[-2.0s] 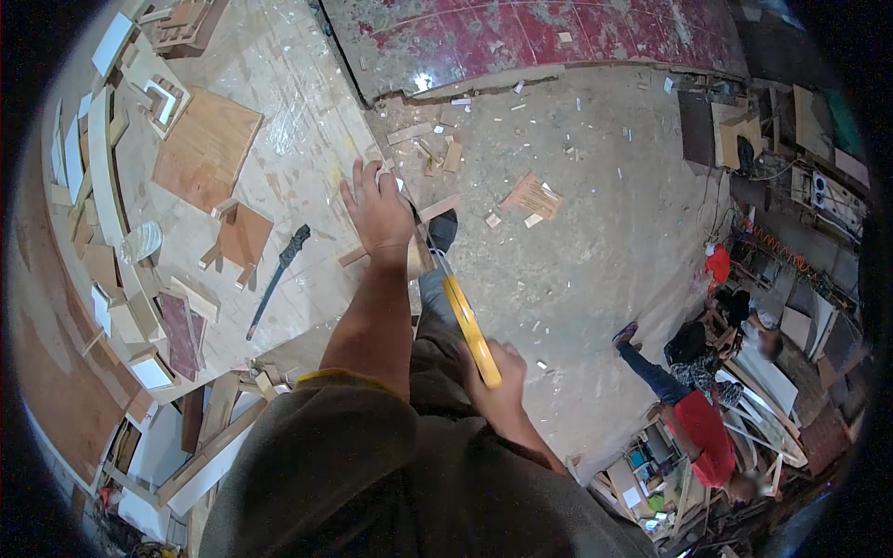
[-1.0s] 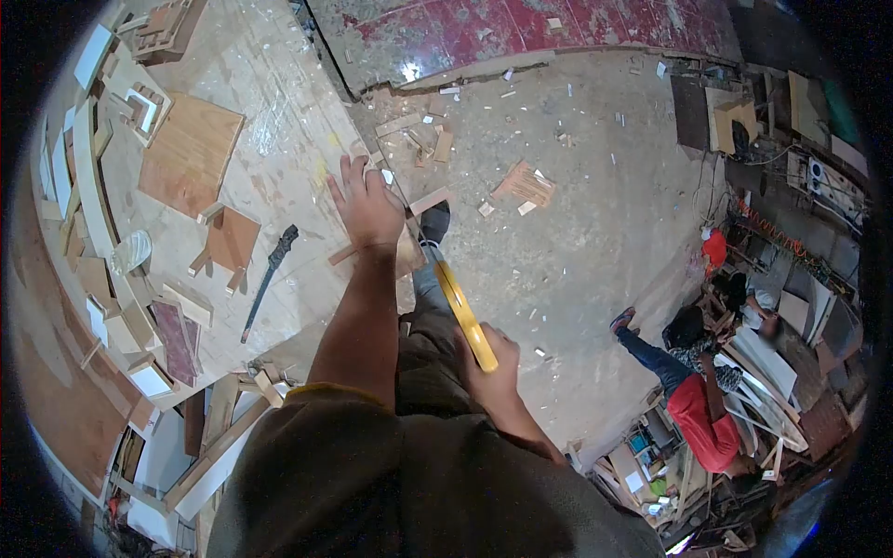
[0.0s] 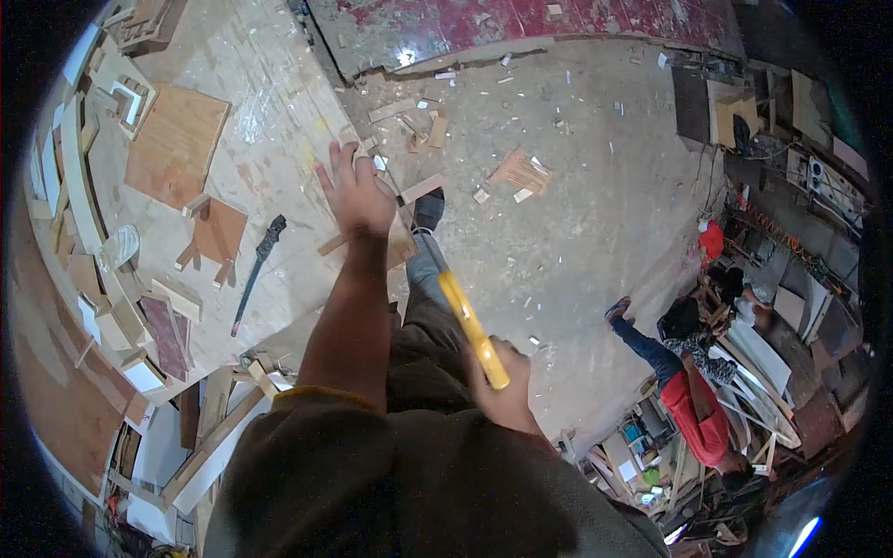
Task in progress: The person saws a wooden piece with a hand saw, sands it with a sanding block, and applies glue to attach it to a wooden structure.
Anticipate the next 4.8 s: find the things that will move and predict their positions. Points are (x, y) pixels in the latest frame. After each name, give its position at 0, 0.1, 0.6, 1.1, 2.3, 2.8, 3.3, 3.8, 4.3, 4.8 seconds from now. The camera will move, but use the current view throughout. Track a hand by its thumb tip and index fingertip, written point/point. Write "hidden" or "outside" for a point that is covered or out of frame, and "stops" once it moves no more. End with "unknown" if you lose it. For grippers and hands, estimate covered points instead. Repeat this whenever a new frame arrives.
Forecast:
hand saw with yellow handle: (449, 285) (459, 304) (433, 272) (455, 289) (449, 280) (431, 255) (453, 295) (446, 285) (441, 259) (459, 297)
right hand: (469, 351)/(478, 359) (473, 367)/(483, 374) (459, 335)/(464, 341) (471, 354)/(477, 357) (463, 335)/(465, 334) (447, 320)/(452, 323) (470, 358)/(476, 360) (464, 355)/(469, 354) (462, 338)/(469, 340) (471, 356)/(476, 356)

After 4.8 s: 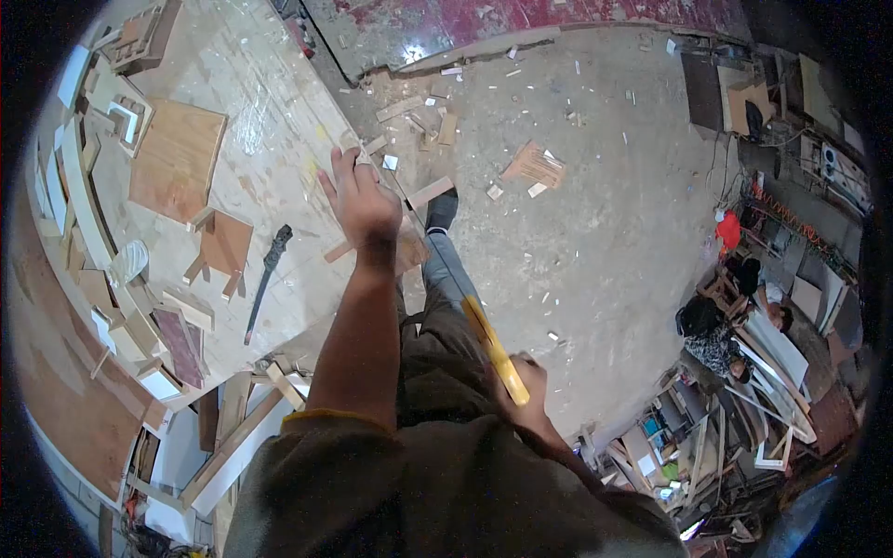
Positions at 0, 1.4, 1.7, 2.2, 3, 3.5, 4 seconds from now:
hand saw with yellow handle: (470, 304) (577, 298) (580, 316) (517, 402) (491, 397) (503, 345) (488, 331)
left hand: (366, 177)/(370, 172) (367, 178)/(369, 173) (343, 221)/(342, 204) (347, 393)/(347, 383) (359, 377)/(358, 369) (346, 270)/(343, 265) (342, 220)/(339, 216)
right hand: (483, 365)/(489, 365) (580, 345)/(578, 356) (578, 358)/(575, 366) (521, 428)/(525, 426) (500, 426)/(507, 420) (504, 377)/(508, 380) (489, 358)/(492, 361)

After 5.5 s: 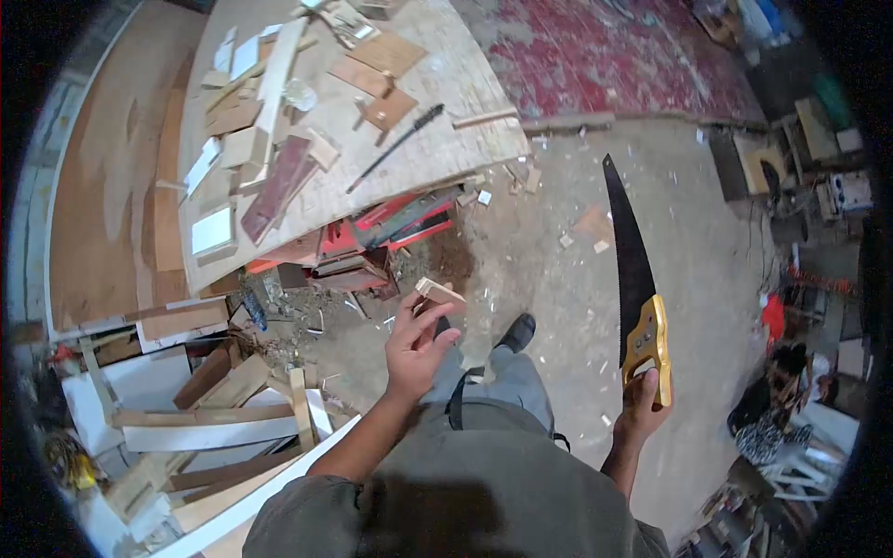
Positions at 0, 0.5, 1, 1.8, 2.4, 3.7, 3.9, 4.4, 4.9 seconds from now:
hand saw with yellow handle: (638, 290) (600, 280) (552, 278) (527, 84) (478, 50) (453, 50) stops
small wooden piece: (441, 294) (308, 366) (251, 342) (338, 130) (366, 99) (394, 78) (401, 80) (394, 79) (395, 76)
left hand: (454, 333)/(449, 306) (308, 388)/(297, 347) (261, 361)/(236, 331) (324, 125)/(334, 120) (367, 95)/(354, 97) (356, 94)/(352, 88) (324, 129)/(322, 126) (306, 193)/(302, 191) (308, 195)/(305, 193)
right hand: (653, 371)/(644, 376) (640, 393)/(631, 386) (591, 385)/(583, 397) (544, 127)/(554, 125) (498, 81)/(498, 80) (394, 81)/(397, 76) (403, 81)/(402, 75) (398, 79)/(399, 74) (397, 77)/(398, 72)

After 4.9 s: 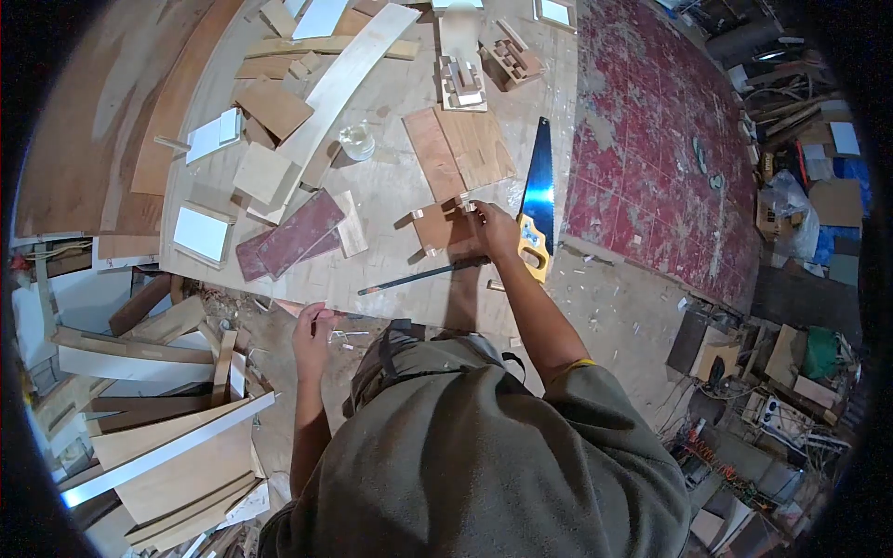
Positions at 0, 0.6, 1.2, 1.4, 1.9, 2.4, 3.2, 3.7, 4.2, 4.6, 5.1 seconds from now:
small wooden piece: (470, 208) (467, 205) (495, 249) (496, 273) (571, 326) (602, 382) (635, 434) (640, 464) (623, 483) (613, 481) (614, 487)
plywood sanding block with maroon sandpaper: (297, 233) (297, 233) (300, 231) (306, 226) (297, 227) (282, 238) (570, 363) (595, 386) (612, 392) (624, 395) (632, 408)
left hand: (326, 316)/(323, 306) (324, 316)/(325, 308) (310, 267)/(291, 244) (310, 243)/(285, 209) (307, 245)/(278, 218) (296, 241)/(273, 228) (620, 407)/(641, 397) (647, 434)/(659, 420) (635, 498)/(653, 414) (633, 504)/(655, 422) (638, 510)/(660, 441)
right hand: (471, 214)/(475, 203) (469, 212)/(474, 202) (494, 253)/(493, 239) (509, 279)/(490, 261) (582, 341)/(563, 315) (605, 391)/(598, 363) (632, 447)/(647, 433) (631, 469)/(651, 465) (617, 491)/(631, 473) (604, 494)/(612, 480) (606, 495)/(619, 483)

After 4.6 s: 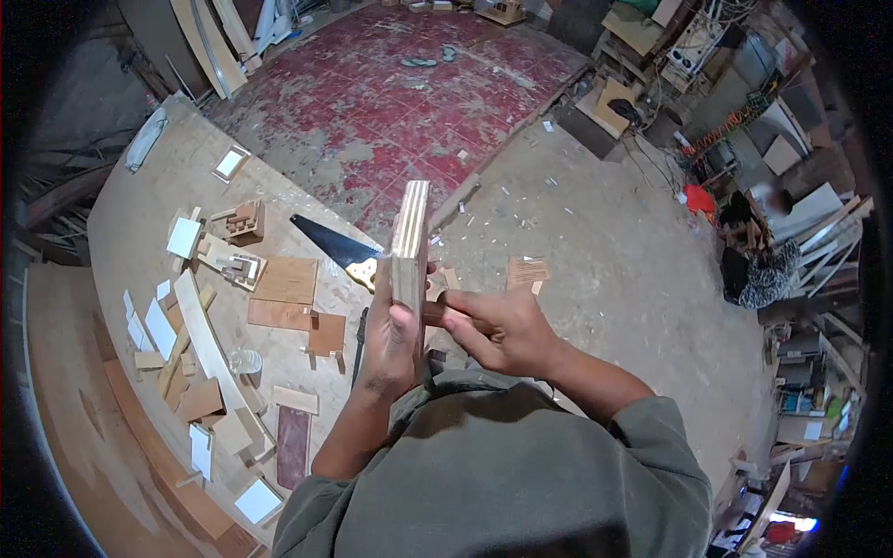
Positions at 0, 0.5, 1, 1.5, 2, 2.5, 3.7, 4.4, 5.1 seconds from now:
small wooden piece: (438, 314) (457, 312) (477, 291) (469, 317) (486, 289) (501, 287) (489, 268) (481, 260) (460, 281)
plywood sanding block with maroon sandpaper: (410, 265) (430, 261) (443, 266) (442, 258) (458, 266) (431, 256) (439, 249) (433, 235) (422, 225)
left hand: (385, 318)/(411, 248) (400, 313)/(432, 246) (416, 313)/(447, 247) (417, 302)/(446, 242) (430, 297)/(459, 241) (391, 273)/(440, 235) (411, 254)/(451, 231) (408, 251)/(447, 220) (393, 241)/(435, 209)
right hand: (447, 329)/(442, 313) (463, 324)/(458, 305) (477, 312)/(476, 290) (477, 321)/(473, 303) (487, 300)/(484, 286) (513, 291)/(500, 270) (475, 276)/(484, 262) (465, 260)/(469, 253) (456, 283)/(459, 270)

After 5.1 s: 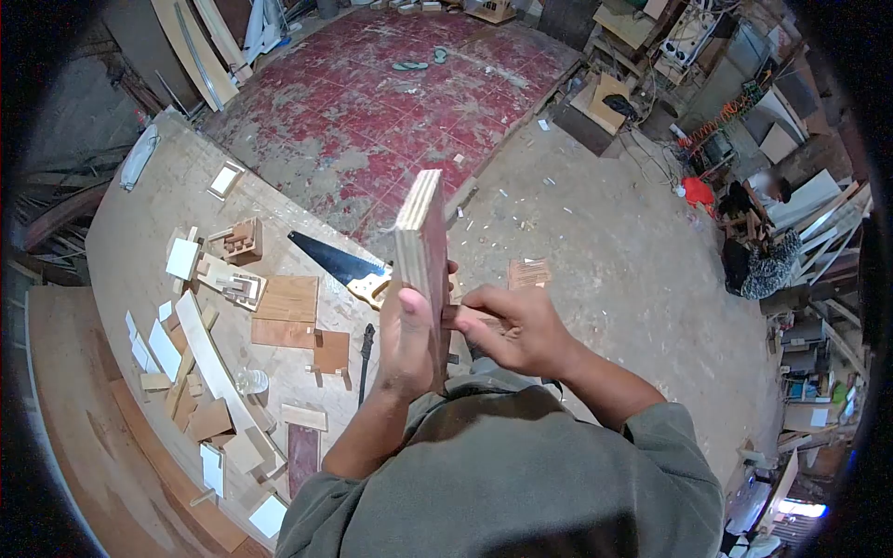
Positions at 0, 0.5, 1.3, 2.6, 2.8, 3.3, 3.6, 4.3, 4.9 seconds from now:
small wooden piece: (463, 318) (481, 310) (494, 328) (647, 343) (656, 344) (669, 333) (662, 339) (665, 311) (666, 304)
plywood sanding block with maroon sandpaper: (423, 268) (436, 257) (461, 278) (639, 326) (649, 332) (659, 327) (658, 315) (652, 306) (631, 316)
left hand: (394, 291)/(435, 244) (405, 285)/(451, 245) (442, 319)/(468, 260) (642, 359)/(625, 295) (654, 380)/(634, 306) (663, 384)/(638, 298) (666, 367)/(641, 290) (657, 348)/(638, 287) (633, 348)/(616, 289)
right hand: (460, 321)/(462, 305) (473, 318)/(478, 301) (495, 339)/(495, 321) (646, 364)/(649, 340) (656, 361)/(656, 341) (667, 355)/(671, 335) (662, 349)/(668, 332) (664, 322)/(668, 306) (682, 289)/(662, 269)

